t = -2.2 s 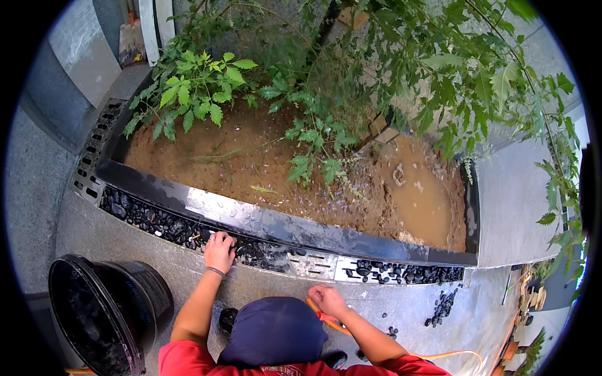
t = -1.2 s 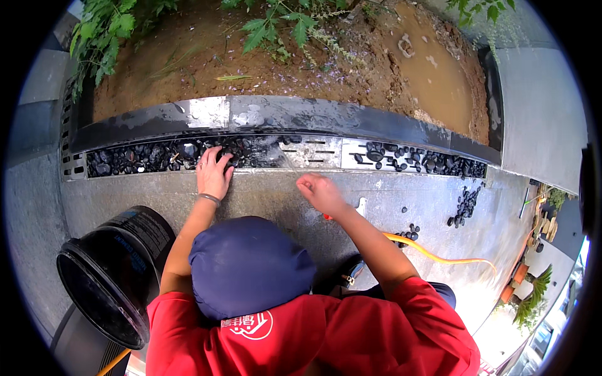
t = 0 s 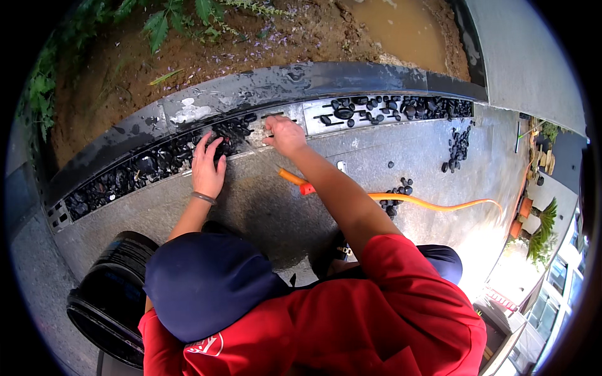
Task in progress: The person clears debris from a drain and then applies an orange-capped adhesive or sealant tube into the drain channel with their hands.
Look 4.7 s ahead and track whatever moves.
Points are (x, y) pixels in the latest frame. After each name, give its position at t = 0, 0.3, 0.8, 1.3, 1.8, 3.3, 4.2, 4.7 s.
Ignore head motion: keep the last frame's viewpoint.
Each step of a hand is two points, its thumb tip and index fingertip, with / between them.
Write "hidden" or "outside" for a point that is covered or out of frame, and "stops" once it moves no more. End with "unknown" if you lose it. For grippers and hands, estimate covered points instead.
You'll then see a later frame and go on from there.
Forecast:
left hand: (222, 157)/(220, 138) (221, 157)/(221, 143) (222, 159)/(223, 147) (202, 206)/(200, 198) (202, 258)/(198, 251) (204, 200)/(205, 191) (163, 187)/(165, 178) (92, 344)/(85, 337)
right hand: (266, 140)/(270, 130) (271, 142)/(271, 137) (264, 143)/(261, 143) (151, 239)/(146, 234) (159, 232)/(151, 229) (283, 127)/(285, 124) (270, 142)/(262, 133) (372, 123)/(370, 118)

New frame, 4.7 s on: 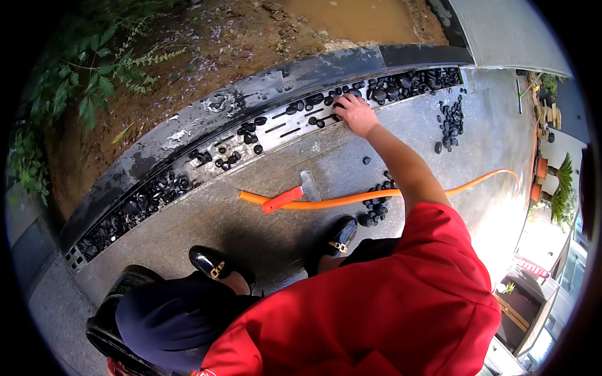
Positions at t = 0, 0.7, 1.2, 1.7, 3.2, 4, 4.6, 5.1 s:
handful of black pebbles: (229, 158) (229, 158) (220, 158) (216, 160) (232, 155) (224, 143) hidden hidden
left hand: (111, 361)/(106, 355) (126, 224)/(127, 215) (196, 164)/(202, 153) (210, 167)/(210, 155) (222, 168)/(230, 167) (227, 144)/(228, 135) (258, 186)/(263, 176) (216, 178)/(219, 168)
right hand: (338, 119)/(334, 114) (288, 126)/(286, 119) (240, 158)/(240, 150) (222, 166)/(219, 153) (239, 163)/(246, 148) (231, 143)/(229, 140) (289, 117)/(293, 112) (244, 135)/(246, 128)

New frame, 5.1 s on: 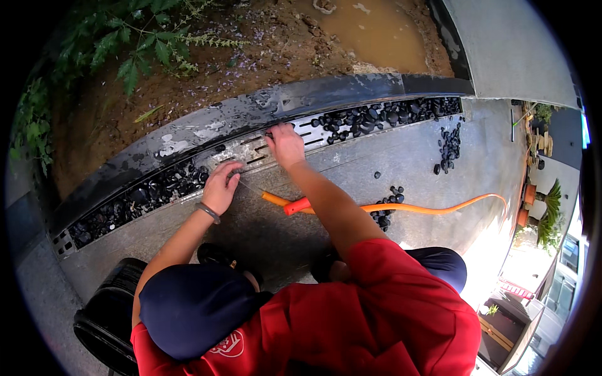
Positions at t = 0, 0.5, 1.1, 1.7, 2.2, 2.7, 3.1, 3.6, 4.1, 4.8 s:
scraper with orange-red handle: (299, 205) (299, 205) (299, 205) (299, 205) (299, 205) (274, 157) (253, 149) (277, 168) (248, 155) (258, 176)
left hand: (237, 176)/(242, 167) (214, 163)/(221, 155) (199, 167)/(206, 161) (234, 167)/(231, 163) (225, 166)/(227, 156) (242, 206)/(249, 199) (247, 214)/(253, 208) (256, 219)/(261, 213) (258, 220)/(262, 215) (247, 213)/(251, 208)
right hand: (267, 138)/(270, 132) (272, 134)/(280, 132) (304, 134)/(307, 129) (285, 132)/(296, 126) (320, 198)/(314, 176) (267, 160)/(265, 152) (253, 152)/(248, 146) (274, 167)/(263, 157) (252, 155)/(240, 150) (259, 174)/(250, 167)

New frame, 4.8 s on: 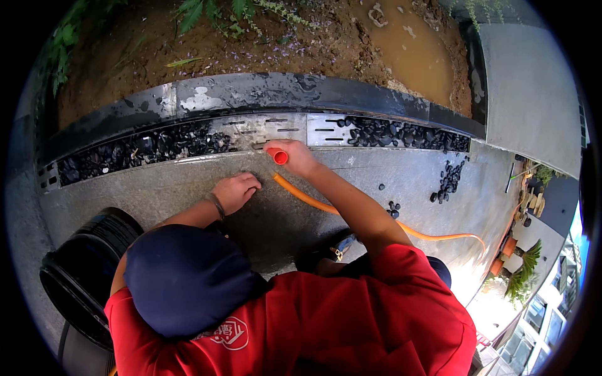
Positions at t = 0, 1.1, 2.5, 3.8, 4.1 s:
scraper with orange-red handle: (277, 155) (275, 125) (305, 125) (298, 119) (293, 132)
left hand: (253, 189)/(258, 186) (220, 144)/(222, 137) (232, 139)/(235, 135) (125, 187)/(127, 177) (223, 168)/(228, 164)
right hand: (274, 155)/(268, 145) (266, 138)/(267, 132) (294, 139)/(292, 132) (286, 135)/(291, 130) (285, 143)/(295, 137)

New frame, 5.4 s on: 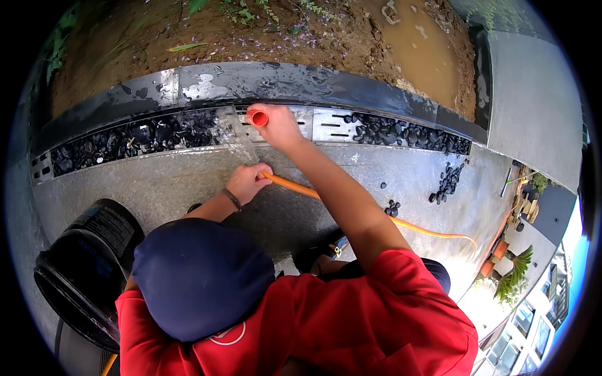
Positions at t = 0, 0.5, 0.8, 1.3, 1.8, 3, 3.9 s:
scraper with orange-red handle: (258, 118) (259, 140) (240, 137) (228, 143) (299, 129) (363, 157) (331, 123)
orange garden hose: (309, 192) (300, 193) (292, 189) (361, 211) (330, 203) (359, 227) (360, 207)
left hand: (268, 182)/(269, 175) (255, 179)/(258, 170) (254, 179)/(255, 164) (249, 178)/(252, 159) (242, 180)/(239, 154) (303, 185)/(310, 187) (274, 175)/(282, 172)
right hand: (248, 121)/(252, 114) (260, 145)/(253, 130) (246, 141)/(238, 128) (232, 147)/(224, 132) (297, 128)/(295, 118) (356, 157)/(359, 147) (322, 132)/(323, 125)

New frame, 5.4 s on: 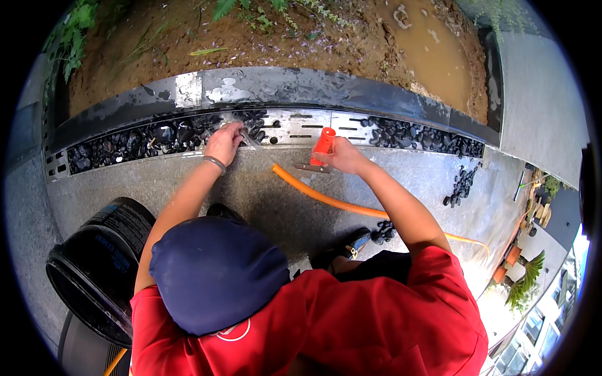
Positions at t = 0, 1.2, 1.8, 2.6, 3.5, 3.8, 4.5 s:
scraper with orange-red handle: (322, 149) (260, 176) stops
left hand: (239, 140)/(241, 128) (229, 143)/(229, 136) (242, 138)/(242, 134) (167, 240)/(164, 235) (93, 276)/(84, 277) (81, 287)/(62, 289) (244, 161)/(243, 147)
right hand: (313, 157)/(317, 158) (261, 135)/(245, 128) (296, 140)/(294, 131) (276, 131)/(268, 126) (296, 145)/(295, 139) (342, 134)/(340, 130) (330, 137)/(326, 125)

